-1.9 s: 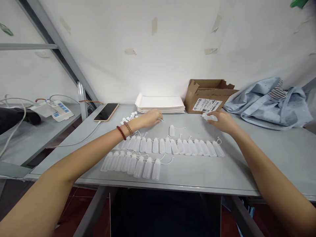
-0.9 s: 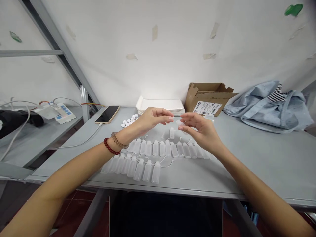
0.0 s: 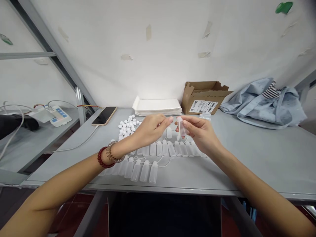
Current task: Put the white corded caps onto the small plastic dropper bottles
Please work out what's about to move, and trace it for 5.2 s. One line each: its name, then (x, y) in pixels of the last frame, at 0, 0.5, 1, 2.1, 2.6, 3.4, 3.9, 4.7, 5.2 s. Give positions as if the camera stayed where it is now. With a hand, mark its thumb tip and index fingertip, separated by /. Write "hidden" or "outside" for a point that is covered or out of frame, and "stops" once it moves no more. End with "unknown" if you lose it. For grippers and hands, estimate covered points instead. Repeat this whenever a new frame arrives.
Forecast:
small translucent dropper bottle: (181, 128) (179, 132) (181, 133) (162, 172) (160, 173) (163, 172) stops
white cord with ring: (179, 132) (186, 134) (192, 133) (169, 164) (165, 165) (174, 170) stops
small translucent dropper bottle: hidden hidden hidden hidden hidden hidden (210, 118) (184, 119) (179, 122)
left hand: (173, 119)/(174, 126) (183, 141)/(181, 124) (183, 140)/(183, 124) (161, 184)/(165, 165) (160, 184)/(158, 169) (147, 132)/(146, 130) (149, 124)/(149, 124) (165, 117)/(165, 120) (174, 119)/(172, 123)
right hand: (182, 121)/(177, 120) (179, 125)/(173, 128) (179, 127)/(173, 129) (175, 164)/(176, 170) (170, 170)/(173, 171) (198, 117)/(198, 120) (207, 119)/(204, 117) (186, 121)/(185, 119) (182, 125)/(180, 123)

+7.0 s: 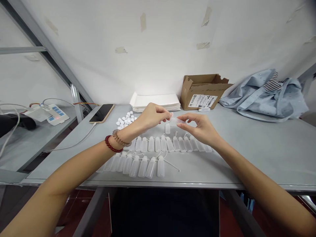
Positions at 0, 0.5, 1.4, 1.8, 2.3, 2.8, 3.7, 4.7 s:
small translucent dropper bottle: (175, 122) (185, 116) (180, 117) (182, 116) (181, 121) (182, 122) (178, 132) (173, 152)
white cord with ring: (171, 117) (172, 114) (175, 113) (176, 115) (177, 116) (186, 127) hidden (185, 154)
left hand: (172, 115)/(171, 121) (173, 115)/(174, 120) (179, 113)/(182, 126) (178, 109)/(182, 106) (180, 112)/(183, 118) (180, 112)/(177, 124) (172, 133)/(180, 125) (171, 156)/(175, 147)
right hand: (178, 124)/(176, 122) (182, 118)/(179, 115) (184, 116)/(178, 120) (186, 113)/(180, 120) (184, 118)/(179, 113) (182, 119)/(177, 116) (190, 116)/(179, 116) (178, 150)/(175, 148)

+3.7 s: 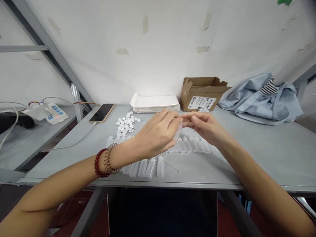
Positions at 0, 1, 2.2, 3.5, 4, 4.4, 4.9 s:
small translucent dropper bottle: (177, 132) (172, 153) hidden (170, 169) stops
white cord with ring: hidden (184, 154) (180, 168) (176, 170) stops
small translucent dropper bottle: hidden (202, 111) (202, 111) (202, 111) (204, 110) (203, 111) (179, 108)
left hand: (172, 133)/(180, 125) (171, 156)/(175, 147) (169, 179)/(164, 169) (134, 116)/(137, 116) (140, 118)/(141, 119) (149, 115)/(150, 117) (151, 108)/(152, 106)
right hand: (190, 117)/(179, 117) (178, 151)/(174, 148) (180, 165)/(183, 169) (207, 113)/(206, 114) (210, 113)/(206, 110) (207, 115)/(202, 111) (185, 111)/(180, 107)

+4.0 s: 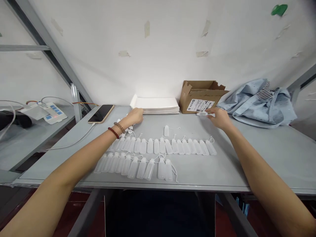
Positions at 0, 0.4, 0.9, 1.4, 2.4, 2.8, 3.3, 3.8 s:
small translucent dropper bottle: (203, 113) (202, 113) (180, 111) (165, 125) (164, 126) (166, 128) (170, 127) (171, 130)
white cord with ring: hidden (150, 114) (150, 111) (157, 111) (161, 116) (163, 117) (175, 119) (186, 121)
left hand: (140, 119)/(141, 121) (149, 116)/(150, 119) (152, 110)/(153, 108) (157, 110)/(160, 108) (162, 116)/(163, 116) (164, 120)/(167, 120) (172, 137)/(174, 117) (175, 140)/(174, 122)
right hand: (208, 116)/(205, 113) (206, 117)/(201, 114) (185, 113)/(180, 109) (169, 129)/(164, 124) (169, 131)/(162, 120) (169, 132)/(161, 115) (174, 129)/(166, 121) (180, 128)/(175, 118)

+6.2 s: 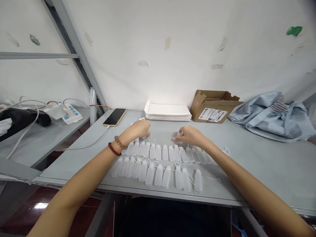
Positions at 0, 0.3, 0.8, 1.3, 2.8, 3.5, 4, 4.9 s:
small translucent dropper bottle with cord: (179, 136) (177, 135) (176, 129) (176, 133) (174, 133) (177, 135) (176, 131) (175, 135)
small white cap: hidden (150, 126) (168, 124) (171, 129) (172, 131) (174, 135) (176, 130) (177, 134)
left hand: (146, 133)/(145, 135) (148, 128)/(148, 130) (169, 125)/(169, 125) (170, 131)/(171, 131) (173, 131)/(165, 139) (175, 134)/(165, 139) (176, 130)/(168, 142) (175, 132)/(163, 142)
right hand: (174, 138)/(180, 138) (176, 137)/(177, 137) (174, 132)/(171, 128) (173, 134)/(171, 132) (174, 133)/(172, 137) (176, 133)/(172, 141) (181, 133)/(170, 129) (178, 135)/(172, 133)

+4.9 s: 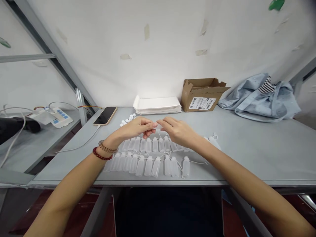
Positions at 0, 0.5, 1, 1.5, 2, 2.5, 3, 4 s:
small translucent dropper bottle with cord: (160, 126) (163, 125) (181, 116) (183, 119) stops
small white cap: (157, 124) (158, 124) (176, 113) (178, 116) stops
small white cap: hidden hidden (137, 123) (140, 122) (143, 120) (144, 121) (150, 121) (156, 131)
small translucent dropper bottle with cord: (215, 144) (215, 144) (215, 144) (215, 144) (215, 144) (214, 143) (191, 111) (158, 132)
left hand: (160, 124)/(150, 135) (158, 122)/(156, 127) (137, 122)/(137, 123) (140, 122)/(138, 125) (144, 122)/(141, 122) (145, 123)/(142, 124) (150, 124)/(147, 124) (159, 132)/(157, 135)
right hand: (164, 126)/(159, 125) (165, 125)/(162, 128) (183, 115)/(183, 119) (196, 113)/(196, 115) (214, 140)/(215, 139) (212, 142)/(212, 141) (193, 114)/(193, 110) (165, 133)/(157, 131)

